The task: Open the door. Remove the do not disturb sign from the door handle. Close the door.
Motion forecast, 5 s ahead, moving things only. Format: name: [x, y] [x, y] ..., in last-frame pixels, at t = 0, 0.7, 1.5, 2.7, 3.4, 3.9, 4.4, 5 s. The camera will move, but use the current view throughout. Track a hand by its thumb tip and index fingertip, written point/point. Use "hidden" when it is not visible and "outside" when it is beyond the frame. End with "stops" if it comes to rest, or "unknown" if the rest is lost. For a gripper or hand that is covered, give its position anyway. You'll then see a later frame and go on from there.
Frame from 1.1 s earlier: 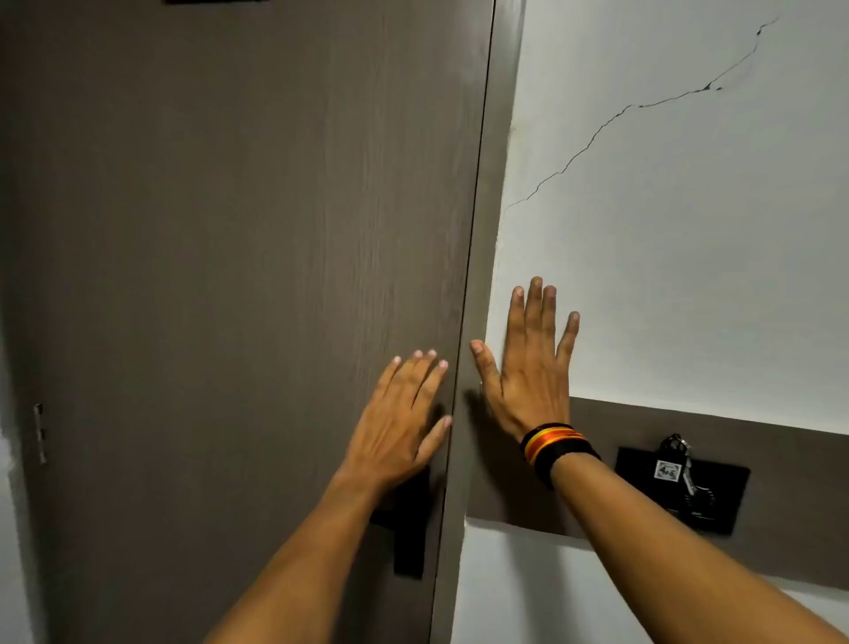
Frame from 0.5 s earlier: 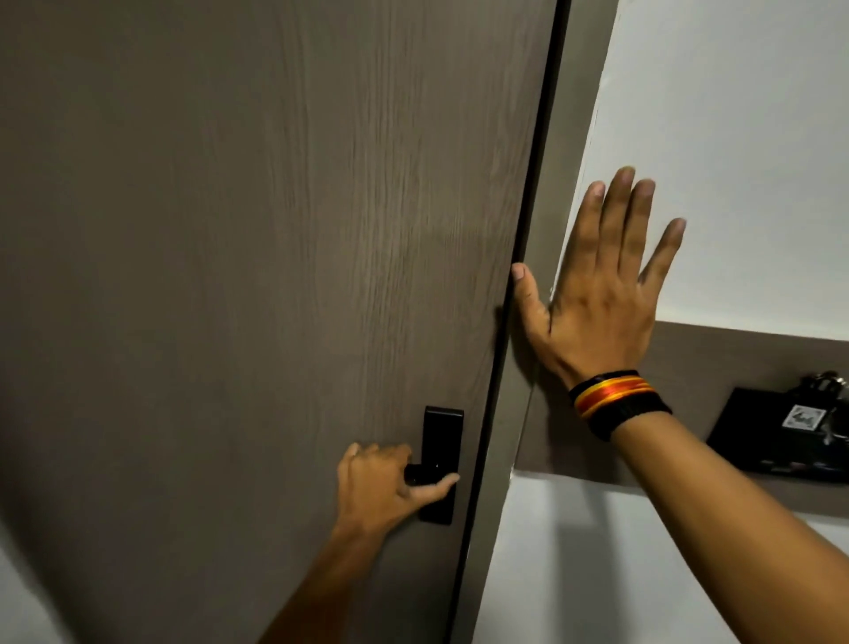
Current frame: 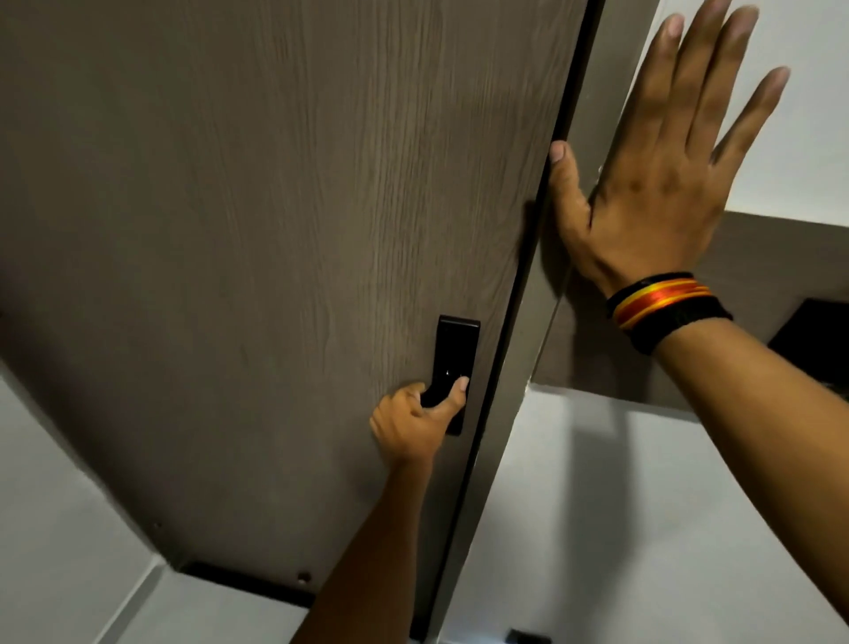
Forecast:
brown wooden door with black lever handle: [285, 285] [251, 247] [111, 354] outside [96, 282] [146, 241] [226, 214] [264, 231]
white do not disturb sign: hidden hidden hidden [197, 606] [435, 434] [609, 346] [681, 308] [641, 314]
left hand: [460, 379]/[428, 403] [444, 456]/[381, 494] outside outside outside [405, 565]/[296, 542] [460, 449]/[382, 467] [466, 398]/[409, 427]
right hand: [563, 127]/[692, 28] [590, 339]/[589, 292] [390, 620]/[397, 639] [180, 512]/[213, 527] [413, 351]/[405, 343] [651, 220]/[700, 249] [723, 178]/[790, 197] [653, 197]/[715, 200]

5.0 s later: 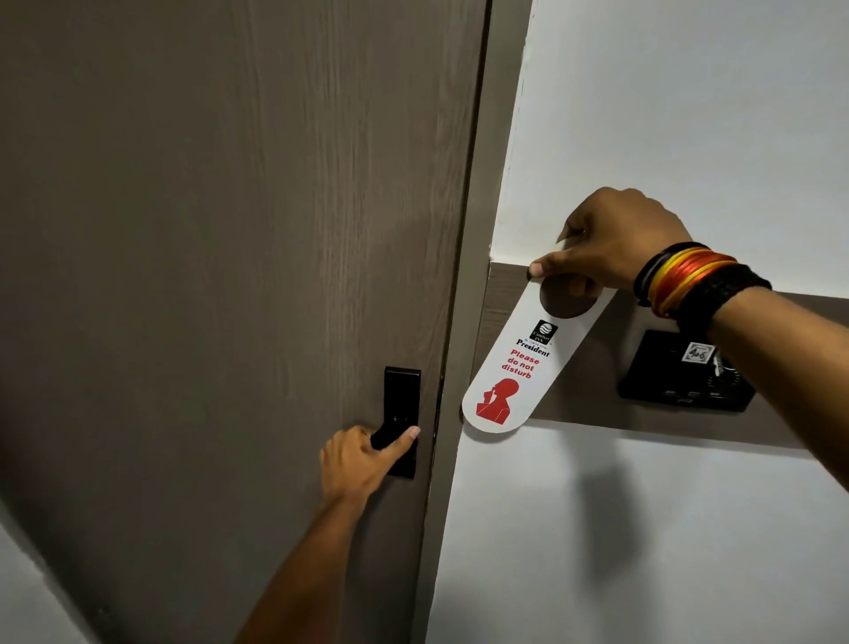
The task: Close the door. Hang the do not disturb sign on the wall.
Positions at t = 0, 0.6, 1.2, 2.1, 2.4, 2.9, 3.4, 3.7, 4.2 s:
brown wooden door with black lever handle: [239, 299] [254, 296] [233, 289] [170, 250] [170, 250] [170, 250] hidden hidden hidden
white do not disturb sign: [531, 348] [527, 352] [530, 349] [555, 359] [678, 400] outside outside outside outside
left hand: [412, 427]/[366, 460] [407, 414]/[368, 450] [413, 418]/[351, 435] [514, 347]/[519, 359] [631, 397]/[638, 414] outside outside outside outside
right hand: [526, 266]/[568, 266] [523, 269]/[561, 272] [522, 269]/[566, 267] [627, 238]/[650, 214] [728, 424]/[714, 426] outside outside outside outside

